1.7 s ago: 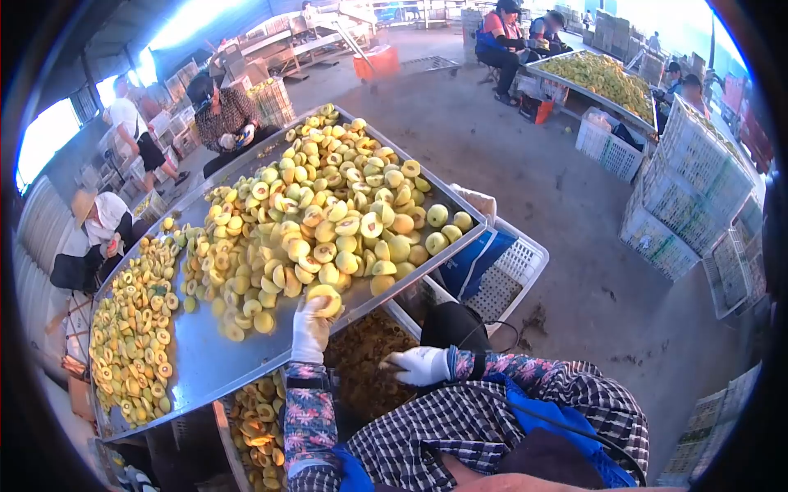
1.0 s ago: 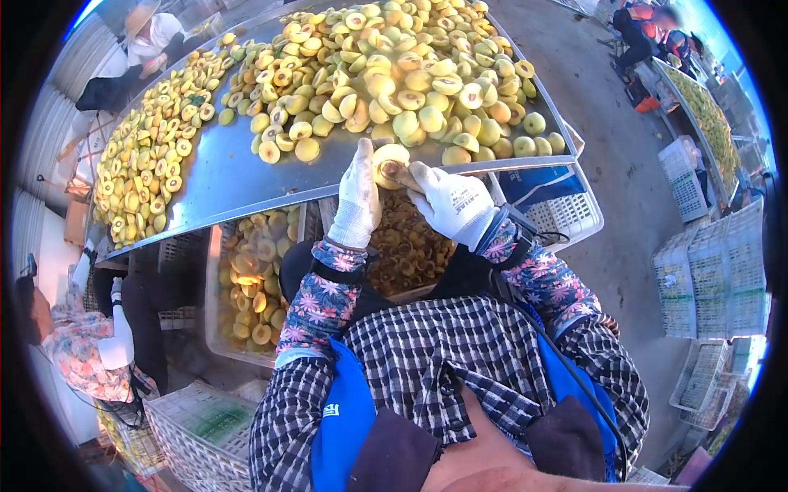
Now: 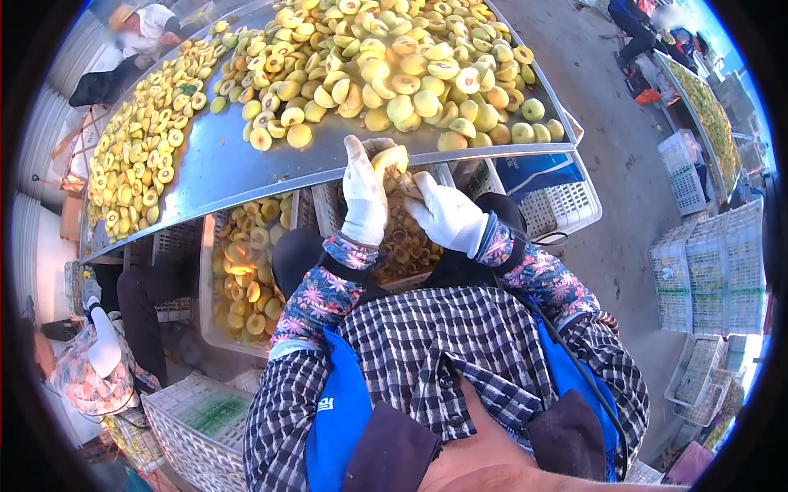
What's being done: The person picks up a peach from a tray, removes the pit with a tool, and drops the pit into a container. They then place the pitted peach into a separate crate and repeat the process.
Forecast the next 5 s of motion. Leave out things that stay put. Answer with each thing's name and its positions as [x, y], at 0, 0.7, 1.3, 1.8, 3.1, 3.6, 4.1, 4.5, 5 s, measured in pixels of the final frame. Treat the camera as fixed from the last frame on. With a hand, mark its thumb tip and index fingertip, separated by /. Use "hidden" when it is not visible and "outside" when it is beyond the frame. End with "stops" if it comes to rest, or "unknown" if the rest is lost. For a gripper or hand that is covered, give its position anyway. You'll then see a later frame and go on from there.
pitting knife: [408, 186] [403, 195] [402, 203] [411, 245] [374, 180] [384, 191] [387, 192] [399, 204] [404, 232]
yellow peach half: [390, 164] [395, 178] [399, 183] [289, 202] hidden hidden hidden hidden hidden
yellow peach half: [299, 135] [299, 135] [299, 135] [299, 135] [355, 164] [366, 173] [380, 176] [390, 182] [373, 180]
left hand: [348, 140]/[387, 146] [371, 143]/[395, 159] [377, 153]/[395, 165] [276, 179]/[286, 182] [315, 138]/[347, 139] [337, 139]/[363, 152] [360, 139]/[376, 155] [373, 150]/[386, 164] [347, 148]/[365, 161]
right hand: [408, 206]/[416, 189] [411, 202]/[404, 220] [407, 215]/[398, 219] [421, 260]/[413, 237] [377, 199]/[383, 174] [384, 210]/[388, 197] [395, 199]/[385, 213] [404, 207]/[396, 221] [409, 251]/[419, 243]

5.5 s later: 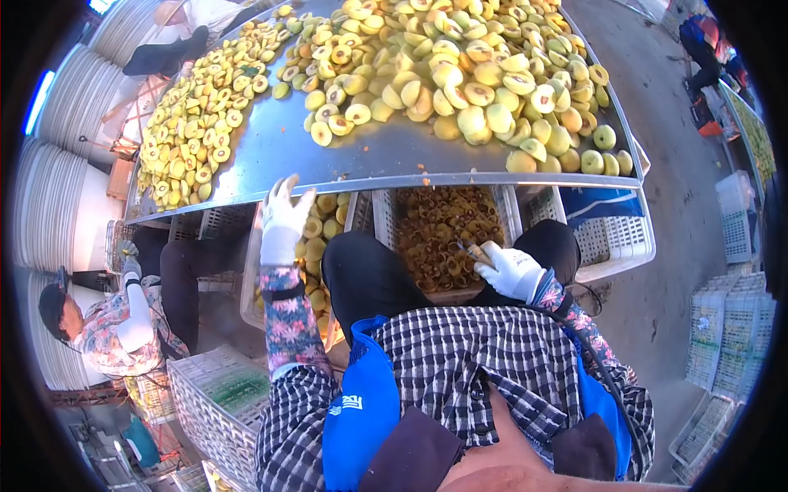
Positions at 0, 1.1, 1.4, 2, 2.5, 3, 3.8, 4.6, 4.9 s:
pitting knife: [475, 252] [442, 185] [441, 195] [447, 193] [447, 197] [445, 193] [445, 193] [438, 204] [445, 197]
pale yellow peach half: [358, 113] [417, 170] [424, 175] [434, 175] [434, 176] [434, 173] [426, 179] [427, 187] [434, 181]
left hand: [315, 192]/[299, 178] [379, 149]/[409, 138] [387, 159]/[417, 147] [399, 157]/[428, 151] [412, 160]/[435, 159] [404, 163]/[432, 156] [385, 162]/[420, 151] [400, 169]/[422, 164] [405, 158]/[431, 154]
right hand: [479, 268]/[488, 258] [445, 210]/[455, 185] [444, 215]/[455, 194] [449, 217]/[455, 190] [452, 216]/[459, 196] [446, 214]/[454, 193] [448, 216]/[459, 195] [441, 224]/[452, 205] [448, 219]/[460, 200]

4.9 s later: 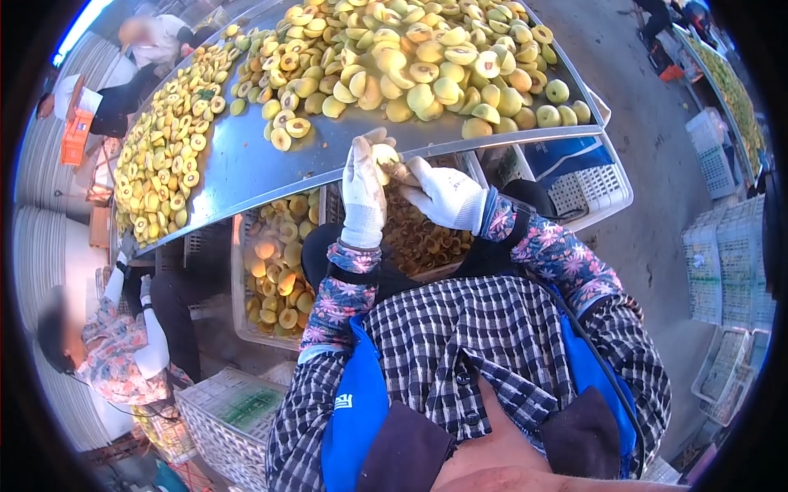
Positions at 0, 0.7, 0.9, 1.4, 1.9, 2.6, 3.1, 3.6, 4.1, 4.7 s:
pitting knife: [400, 173] [405, 176] [408, 171] [410, 183] [408, 196] [431, 225] [442, 229] [388, 165] [396, 180] [450, 219]
pale yellow peach half: [384, 160] [387, 162] [385, 154] [399, 164] [398, 177] hidden hidden hidden hidden hidden
yellow peach half: [281, 139] [281, 139] [281, 139] [281, 139] [281, 139] [281, 139] [281, 138] [350, 154] [378, 165] hidden
left hand: [352, 142]/[379, 135] [355, 143]/[387, 143] [377, 151]/[384, 134] [373, 141]/[396, 147] [381, 142]/[401, 160] [295, 198]/[290, 191] [283, 139]/[280, 123] [323, 137]/[342, 127] [345, 134]/[375, 142] [303, 204]/[287, 193]
right hand: [407, 194]/[416, 174] [409, 196]/[419, 181] [409, 191]/[419, 176] [410, 198]/[417, 198] [413, 210]/[414, 217] [441, 239]/[439, 230] [451, 240]/[438, 215] [395, 185]/[395, 160] [395, 194]/[398, 183] [454, 231]/[463, 224]

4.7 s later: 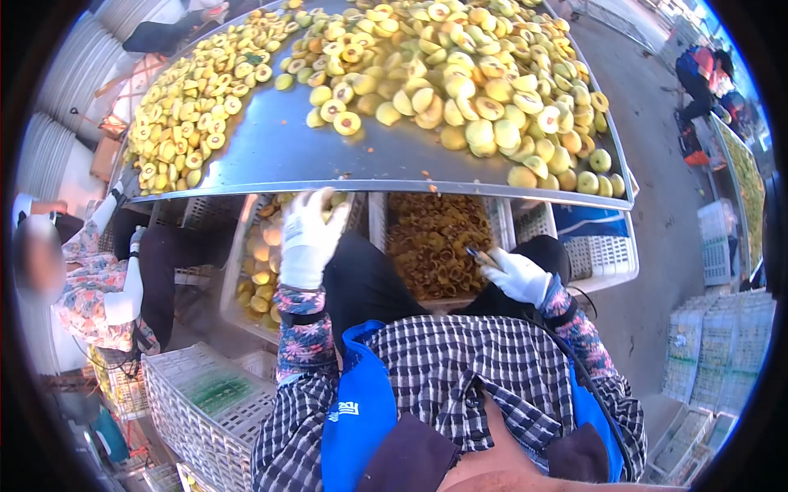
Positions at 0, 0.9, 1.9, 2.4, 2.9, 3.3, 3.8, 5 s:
pitting knife: [481, 257] [459, 228] [451, 210] [459, 207] [457, 218] [462, 228] [466, 270] [459, 251]
yellow peach half: [347, 123] [380, 136] [442, 192] [450, 190] [452, 207] [453, 216] hidden hidden
left hand: [345, 205]/[330, 189] [376, 124]/[387, 113] [413, 154]/[440, 165] [412, 160]/[443, 168] [423, 152]/[455, 182] [437, 167]/[455, 194] [323, 190]/[322, 191] [445, 173]/[445, 150]
right hand: [484, 270]/[492, 265] [463, 251]/[467, 234] [451, 234]/[462, 222] [460, 225]/[454, 230] [460, 236]/[456, 229] [463, 239]/[454, 250] [469, 282]/[468, 274] [460, 268]/[468, 262]

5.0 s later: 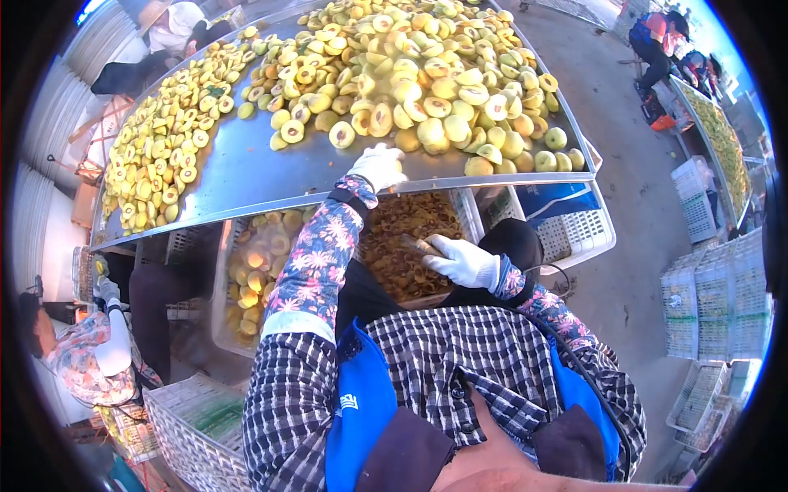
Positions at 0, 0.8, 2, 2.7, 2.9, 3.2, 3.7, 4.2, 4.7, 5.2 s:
pitting knife: [422, 246] [413, 195] [419, 203] [425, 206] [423, 202] [418, 209] [412, 215] [418, 221] [417, 219] [422, 204]
yellow peach half: hidden [394, 182] [402, 193] [398, 195] [404, 194] [406, 195] [408, 194] [413, 202] [409, 198] [398, 194]
left hand: [402, 175]/[400, 153] [350, 159]/[390, 156] [379, 166]/[397, 164] [380, 163]/[394, 170] [383, 165]/[399, 169] [376, 172]/[395, 172] [383, 169]/[402, 179] [398, 170]/[411, 185] [390, 167]/[404, 181] [372, 163]/[389, 174]
right hand: [425, 261]/[433, 256] [414, 214]/[425, 194] [423, 223]/[434, 205] [428, 227]/[441, 211] [425, 225]/[438, 210] [419, 229]/[430, 217] [413, 234]/[423, 225] [415, 233]/[413, 230] [415, 236]/[420, 233] [421, 237]/[429, 222]

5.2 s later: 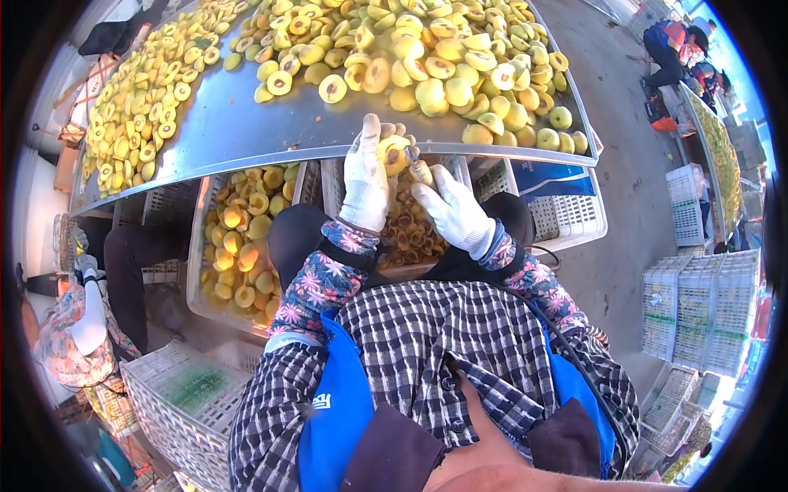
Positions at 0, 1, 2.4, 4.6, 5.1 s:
pitting knife: [419, 169] [411, 180] [386, 198] hidden hidden
yellow peach half: [393, 155] [402, 160] [372, 170] hidden hidden
left hand: [367, 119]/[385, 133] [385, 121]/[399, 143] [343, 136]/[362, 146] unknown
right hand: [415, 204]/[425, 189] [415, 185]/[412, 204] [389, 219]/[398, 203] unknown

